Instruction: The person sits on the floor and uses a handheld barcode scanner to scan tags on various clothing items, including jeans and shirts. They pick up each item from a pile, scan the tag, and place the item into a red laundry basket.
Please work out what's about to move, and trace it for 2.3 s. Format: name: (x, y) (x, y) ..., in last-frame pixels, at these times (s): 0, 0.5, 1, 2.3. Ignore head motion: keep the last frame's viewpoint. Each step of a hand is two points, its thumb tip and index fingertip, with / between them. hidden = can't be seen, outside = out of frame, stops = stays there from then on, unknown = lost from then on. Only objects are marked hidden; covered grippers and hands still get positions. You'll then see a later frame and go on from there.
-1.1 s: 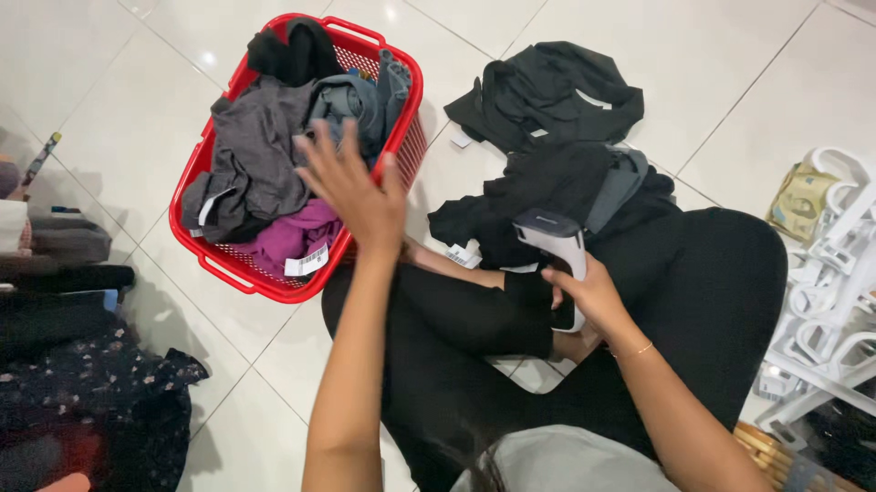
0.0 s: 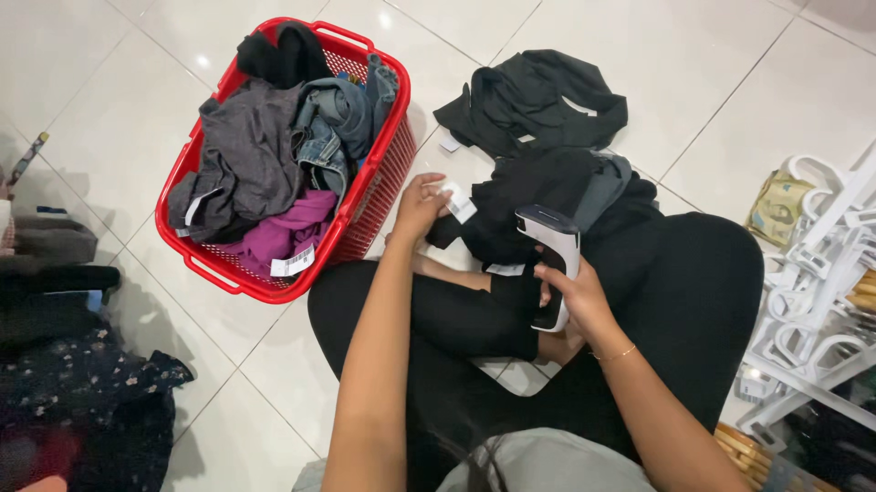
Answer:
handheld barcode scanner: (552, 249) (506, 245) (479, 240) (501, 252)
white barcode tag of black garment: (458, 204) (440, 199) (443, 193) (427, 191)
left hand: (448, 194)/(440, 177) (426, 187)/(431, 185) (430, 189)/(439, 184) (410, 189)/(419, 182)
right hand: (534, 267)/(541, 257) (500, 279)/(519, 249) (486, 278)/(492, 246) (510, 289)/(517, 257)

